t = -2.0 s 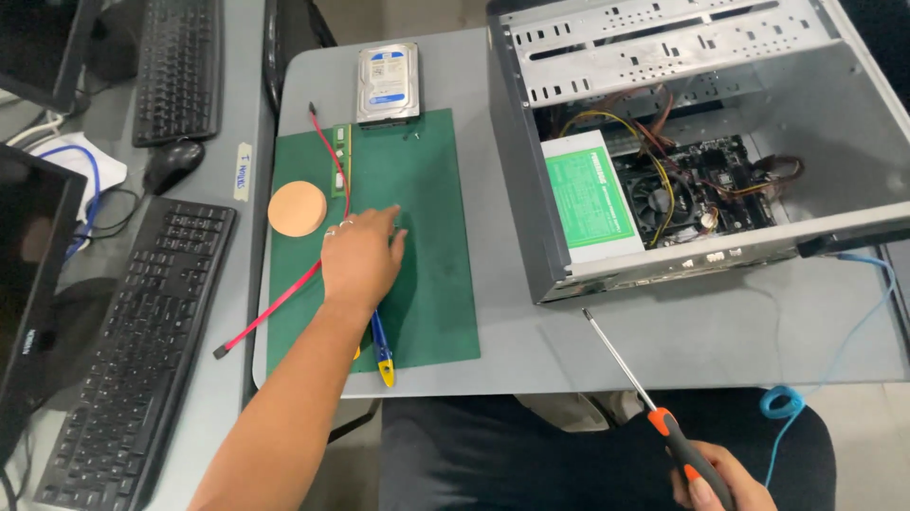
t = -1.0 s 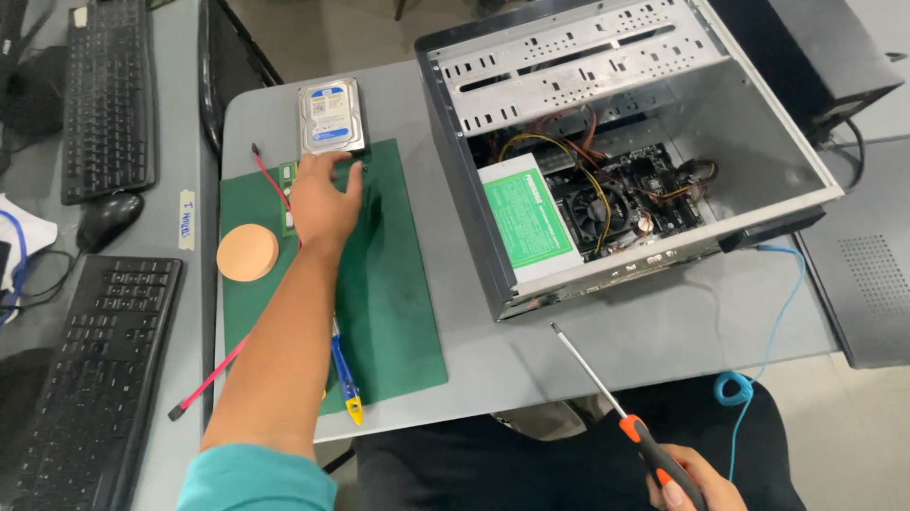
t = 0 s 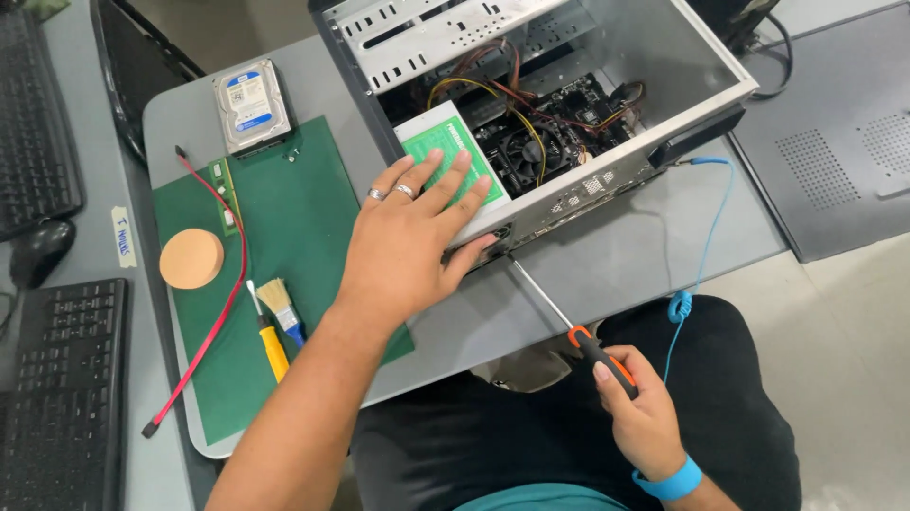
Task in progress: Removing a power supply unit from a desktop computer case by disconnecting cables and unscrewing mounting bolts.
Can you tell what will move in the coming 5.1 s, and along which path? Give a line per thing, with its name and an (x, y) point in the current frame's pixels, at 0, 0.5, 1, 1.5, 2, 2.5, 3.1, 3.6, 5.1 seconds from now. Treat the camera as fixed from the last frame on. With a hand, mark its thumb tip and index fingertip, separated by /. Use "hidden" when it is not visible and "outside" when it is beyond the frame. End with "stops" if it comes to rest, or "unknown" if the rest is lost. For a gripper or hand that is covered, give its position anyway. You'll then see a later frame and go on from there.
orange and black screwdriver: (576, 332) (559, 336) (553, 342) (552, 340) (555, 344) (558, 342) stops
left hand: (490, 236)/(486, 185) (490, 233)/(486, 187) (491, 234)/(481, 190) (553, 373)/(536, 402) (573, 349)/(569, 381) (578, 346)/(568, 378) (579, 345)/(573, 377) (583, 341)/(571, 376) (583, 347)/(585, 351)
right hand: (598, 367)/(591, 368) (592, 370)/(564, 380) (575, 368)/(567, 379) (578, 382)/(580, 357) (582, 393)/(574, 374) (582, 391)/(567, 387) (584, 392)/(568, 387) (589, 386)/(572, 381) (604, 390)/(594, 370)

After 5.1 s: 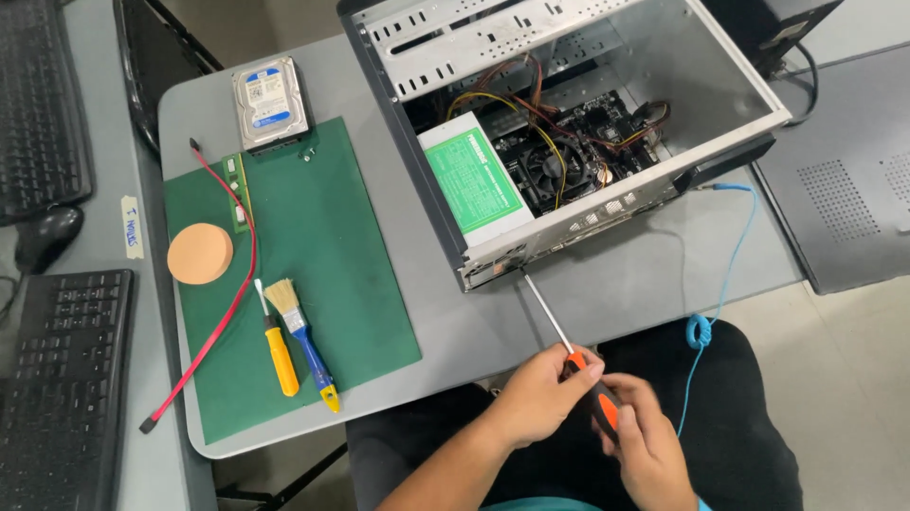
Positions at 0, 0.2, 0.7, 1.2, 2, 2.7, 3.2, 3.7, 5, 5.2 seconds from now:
orange and black screwdriver: (573, 355) (578, 355) (587, 371) (579, 381) (592, 371) (608, 375) (607, 376) (609, 377) (588, 373) (583, 374)
left hand: (597, 366)/(598, 370) (585, 366)/(588, 359) (507, 316)/(495, 291) (484, 314)/(484, 307) (318, 185)/(307, 191) (240, 156)/(245, 134) (237, 148)/(247, 146) (289, 157)/(291, 155) (305, 188)/(312, 191) (434, 311)/(440, 325)
right hand: (614, 410)/(604, 388) (601, 410)/(597, 383) (612, 424)/(608, 400) (615, 428)/(611, 409) (621, 408)/(616, 404) (638, 413)/(634, 399) (638, 415)/(632, 394) (629, 414)/(626, 411) (609, 410)/(607, 408) (606, 409)/(605, 407)

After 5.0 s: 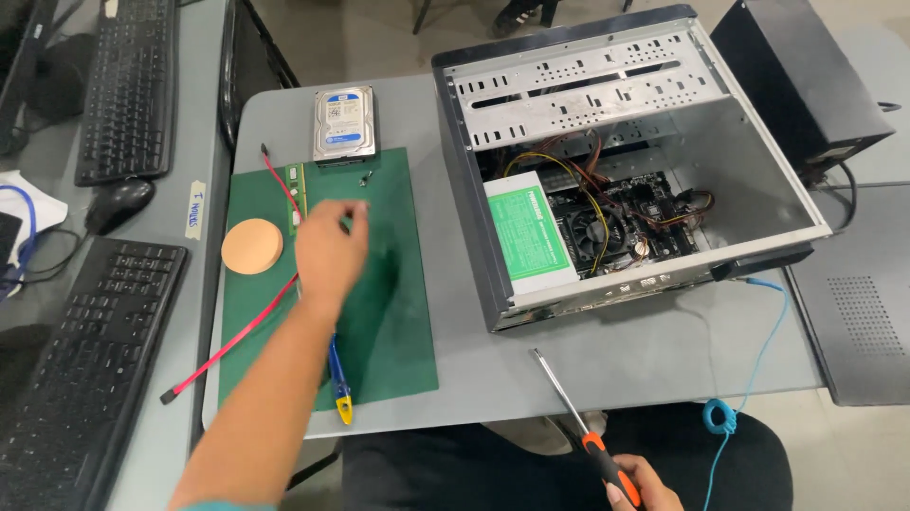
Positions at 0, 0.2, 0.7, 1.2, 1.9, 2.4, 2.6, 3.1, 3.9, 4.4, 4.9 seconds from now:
orange and black screwdriver: (589, 436) (583, 436) (543, 430) (523, 427) (524, 426) (527, 408) (517, 411) (506, 413) stops
left hand: (361, 210)/(365, 213) (457, 346)/(459, 360) (515, 362)/(517, 384) (502, 349)/(513, 375) (502, 346)/(513, 370) (554, 424)/(538, 448) (532, 432)/(529, 443) (521, 430)/(520, 429) (535, 447)/(510, 443) (505, 447)/(506, 444) (508, 444)/(512, 439)
right hand: (604, 478)/(602, 475) (601, 477)/(600, 475) (560, 477)/(548, 461) (530, 479)/(520, 475) (533, 483)/(513, 476) (540, 475)/(553, 467) (564, 452)/(526, 499) (537, 457)/(506, 469) (500, 485)/(516, 476) (515, 484)/(497, 489) (519, 482)/(501, 487)

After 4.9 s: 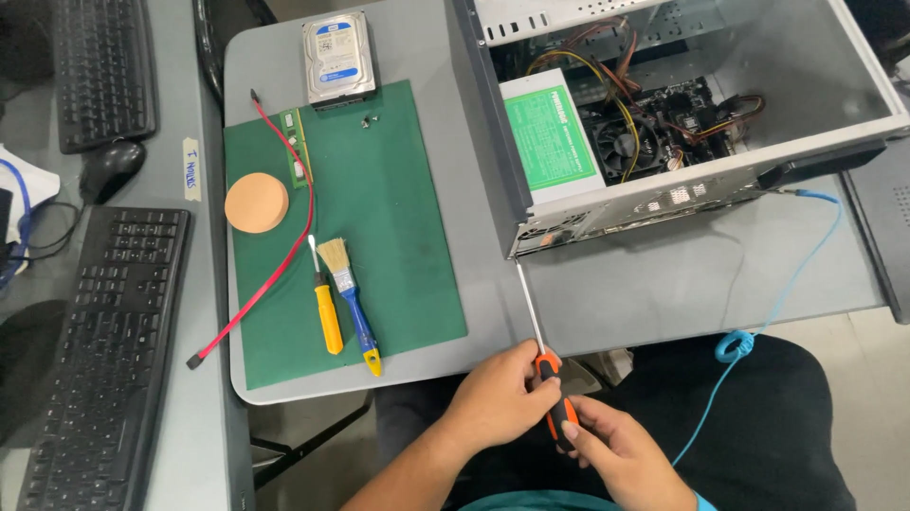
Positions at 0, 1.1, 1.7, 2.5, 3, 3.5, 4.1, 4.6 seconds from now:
orange and black screwdriver: (543, 355) (542, 357) (622, 347) (634, 366) (631, 365) (633, 364) (633, 370) (640, 363)
left hand: (552, 383)/(554, 378) (525, 325)/(522, 327) (593, 238)/(570, 192) (637, 370)/(634, 386) (638, 377)/(656, 371) (635, 367)/(652, 367) (562, 286)/(570, 273) (559, 282)/(569, 273)
right hand: (563, 420)/(543, 426) (551, 421)/(544, 425) (658, 389)/(647, 380) (661, 431)/(643, 420) (654, 416)/(664, 430) (664, 411)/(641, 387) (659, 428)/(666, 380) (654, 414)/(661, 374)

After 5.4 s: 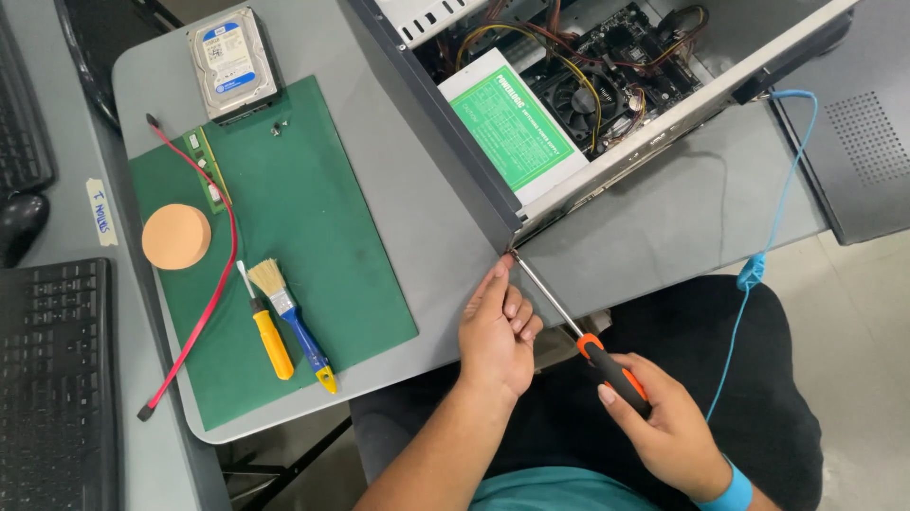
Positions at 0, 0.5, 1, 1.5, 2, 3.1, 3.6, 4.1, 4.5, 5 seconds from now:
orange and black screwdriver: (584, 339) (586, 341) (594, 334) (585, 339) (582, 341) (588, 339) (594, 341) (597, 343) (592, 349) (530, 336)
small metal screw: hidden hidden hidden hidden hidden hidden (509, 251) (508, 255) (504, 268) (415, 278)
left hand: (501, 268)/(512, 257) (500, 266)/(510, 257) (501, 268)/(509, 254) (517, 274)/(540, 270) (610, 374)/(612, 364) (565, 313)/(582, 294) (503, 259)/(517, 255) (503, 256)/(514, 252) (501, 273)/(518, 268) (431, 267)/(449, 290)
right hand: (602, 387)/(592, 371) (627, 384)/(599, 374) (630, 375)/(620, 357) (616, 398)/(629, 356) (638, 386)/(617, 349) (611, 392)/(618, 357) (618, 397)/(635, 354) (619, 398)/(637, 357) (615, 402)/(631, 362) (565, 383)/(564, 340)

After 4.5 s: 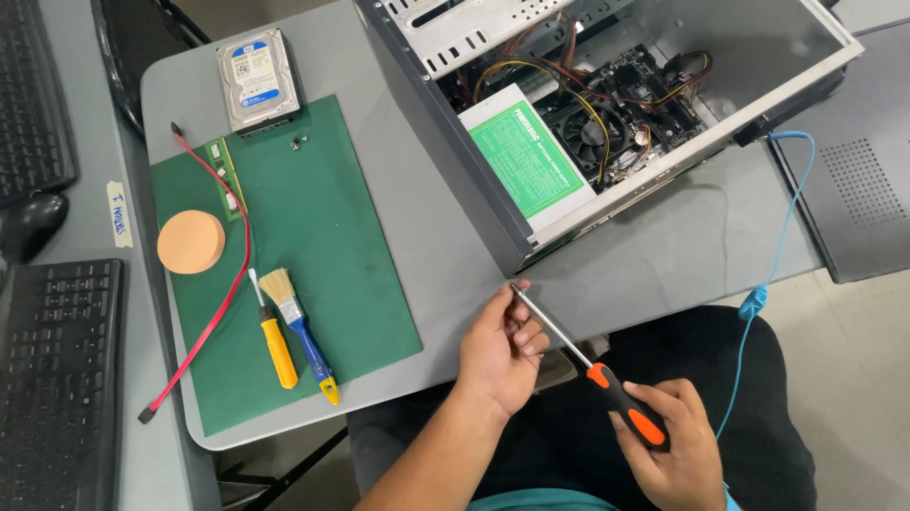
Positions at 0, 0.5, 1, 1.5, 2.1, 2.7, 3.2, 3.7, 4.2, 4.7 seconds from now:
orange and black screwdriver: (593, 369) (535, 353) (507, 291) (528, 279) (614, 286) (620, 321) (582, 299) (510, 270) (519, 265) (551, 302)
open desktop computer case: (590, 78) (590, 78) (590, 78) (590, 78) (590, 78) (578, 38) (535, 1) (540, 19) (552, 31) (534, 18)
small metal screw: (512, 285) (432, 289) hidden hidden (281, 164) stops
left hand: (508, 290)/(526, 286) (441, 281)/(459, 305) (285, 286)/(313, 261) (300, 162)/(286, 167) (541, 266)/(548, 196) (498, 235)/(476, 173) (457, 169)/(438, 111) (460, 148)/(433, 113) (447, 160)/(434, 104) (451, 186)/(436, 141)
right hand: (615, 423)/(631, 384) (567, 401)/(567, 358) (559, 279)/(541, 285) (586, 260)/(563, 268) (663, 269)/(623, 281) (678, 359)/(632, 314) (621, 361)/(594, 301) (532, 339)/(532, 278) (538, 329)/(538, 275) (596, 345)/(577, 301)

